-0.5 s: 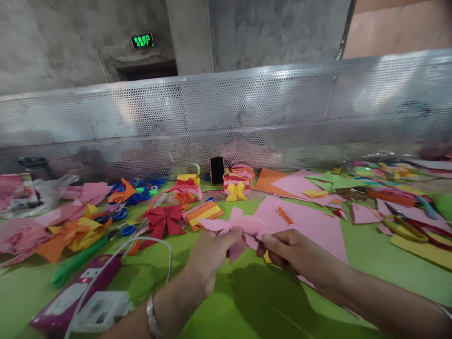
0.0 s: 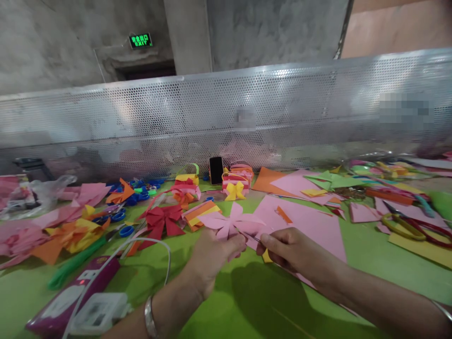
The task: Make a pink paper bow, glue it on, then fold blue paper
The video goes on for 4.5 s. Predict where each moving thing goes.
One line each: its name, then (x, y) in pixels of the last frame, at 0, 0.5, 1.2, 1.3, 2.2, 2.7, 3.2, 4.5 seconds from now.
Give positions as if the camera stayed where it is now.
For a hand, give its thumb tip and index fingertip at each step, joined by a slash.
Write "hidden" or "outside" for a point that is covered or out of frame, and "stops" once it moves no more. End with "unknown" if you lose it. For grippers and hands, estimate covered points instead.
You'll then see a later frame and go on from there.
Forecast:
pink paper bow: (233, 224) (231, 224) (233, 226) (233, 227) (237, 227) (231, 223) (238, 235) (230, 225)
small metal thread snips: (258, 241) (254, 244) (253, 245) (253, 245) (254, 245) (268, 228) (271, 226) (255, 241)
left hand: (252, 238)/(253, 240) (246, 245)/(253, 241) (255, 248)/(264, 238) (254, 247)/(264, 239) (263, 249)/(262, 241) (253, 242)/(252, 235) (243, 247)/(245, 242) (244, 238)/(242, 239)
right hand: (254, 234)/(259, 259) (250, 238)/(255, 262) (252, 237)/(257, 263) (252, 237)/(258, 262) (250, 238)/(268, 266) (252, 236)/(259, 243) (256, 230)/(261, 236) (251, 242)/(260, 263)

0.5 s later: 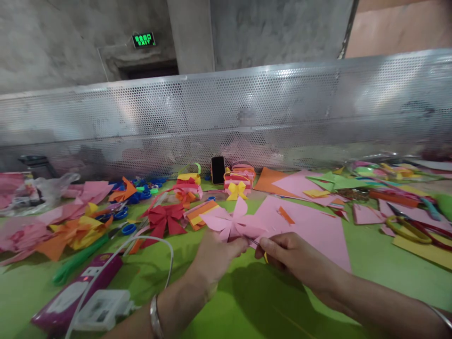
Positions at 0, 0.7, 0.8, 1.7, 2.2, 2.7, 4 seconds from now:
pink paper bow: (234, 223) (236, 226) (236, 226) (239, 226) (234, 223) (241, 235) (233, 224)
small metal thread snips: (256, 244) (255, 245) (255, 245) (256, 244) (271, 228) (273, 226) (258, 240)
left hand: (249, 245)/(256, 241) (257, 247)/(267, 238) (257, 247)/(267, 239) (266, 249)/(264, 241) (256, 242)/(254, 235) (246, 247)/(248, 241) (247, 238)/(244, 239)
right hand: (253, 238)/(258, 262) (254, 237)/(259, 262) (254, 237)/(261, 262) (253, 238)/(271, 266) (255, 236)/(262, 243) (258, 230)/(263, 236) (254, 242)/(262, 263)

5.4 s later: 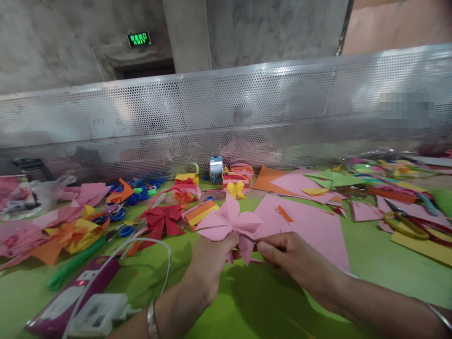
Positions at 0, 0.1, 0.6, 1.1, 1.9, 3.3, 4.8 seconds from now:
pink paper bow: (232, 226) (232, 226) (233, 228) (233, 228) (248, 242) (254, 255) hidden
small metal thread snips: (256, 242) (255, 242) (255, 243) (255, 242) (275, 223) (272, 215) (299, 220)
right hand: (251, 246)/(273, 265) (251, 245)/(273, 265) (250, 245)/(267, 267) (251, 244)/(274, 264) (261, 231)/(262, 230) (262, 225)/(263, 222) (415, 125)/(396, 129)

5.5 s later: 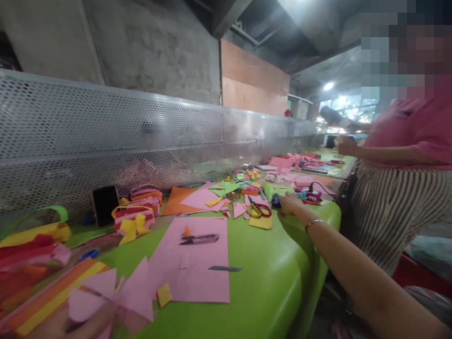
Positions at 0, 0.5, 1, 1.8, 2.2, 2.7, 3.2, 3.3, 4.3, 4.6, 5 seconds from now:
pink paper bow: hidden (131, 337) (143, 338) outside outside outside outside outside outside outside outside
blue hot glue gun: (278, 202) (238, 178) (158, 220) (151, 295) (145, 325) (130, 336) (131, 338) (133, 337) (152, 290) (154, 289) (158, 285)
right hand: (275, 203)/(277, 199) (249, 178)/(252, 180) (182, 222)/(185, 219) (177, 308)/(185, 293) (181, 325)/(183, 318) (187, 314)/(186, 315) (187, 314)/(186, 318) (189, 316)/(187, 320) (146, 336)/(148, 323) (149, 336)/(147, 324) (149, 334)/(144, 317)

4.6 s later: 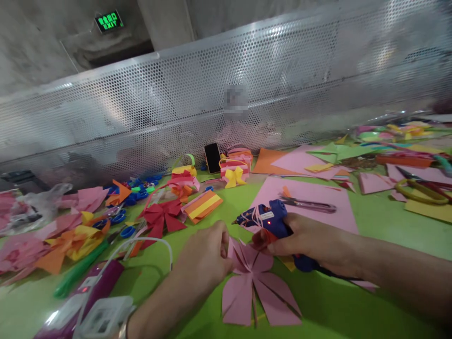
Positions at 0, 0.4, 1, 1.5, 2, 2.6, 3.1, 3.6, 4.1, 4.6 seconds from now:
blue hot glue gun: (270, 220) (269, 218) (269, 218) (269, 218) (269, 218) (268, 218) (268, 218) (270, 219) (273, 211) (272, 224)
left hand: (226, 261)/(224, 251) (228, 256)/(232, 259) (242, 261)/(246, 270) (242, 269)/(250, 285) (237, 275)/(246, 291) (243, 275)/(256, 284) (242, 274)/(254, 278) (235, 271)/(230, 283) (238, 338)/(241, 322) (252, 317)/(249, 323)
right hand: (267, 252)/(261, 243) (266, 251)/(258, 236) (271, 251)/(263, 239) (271, 250)/(261, 236) (272, 251)/(261, 236) (271, 251)/(258, 236) (271, 250)/(260, 236) (270, 252)/(260, 236) (270, 241)/(266, 232) (268, 262)/(262, 252)

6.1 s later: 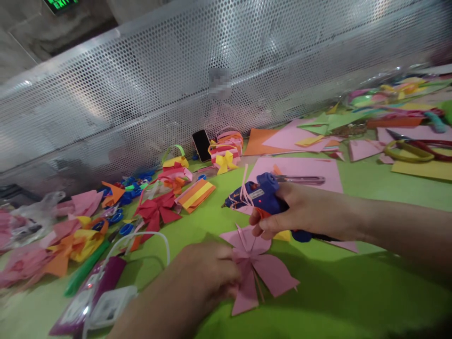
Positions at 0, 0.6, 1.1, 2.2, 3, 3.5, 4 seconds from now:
pink paper bow: (251, 260) (251, 260) (252, 259) (250, 251) stops
blue hot glue gun: (261, 195) (261, 195) (262, 196) (273, 214) (271, 218) stops
left hand: (248, 292)/(240, 299) (233, 291)/(241, 303) (234, 281)/(242, 299) (236, 266)/(242, 274) (228, 247)/(235, 251) (237, 249)/(244, 256) (239, 251)/(243, 256)
right hand: (259, 230)/(256, 223) (260, 231)/(256, 223) (262, 227)/(259, 219) (289, 237)/(300, 228) (282, 240)/(291, 230) (276, 242)/(293, 228) (282, 237)/(292, 228)

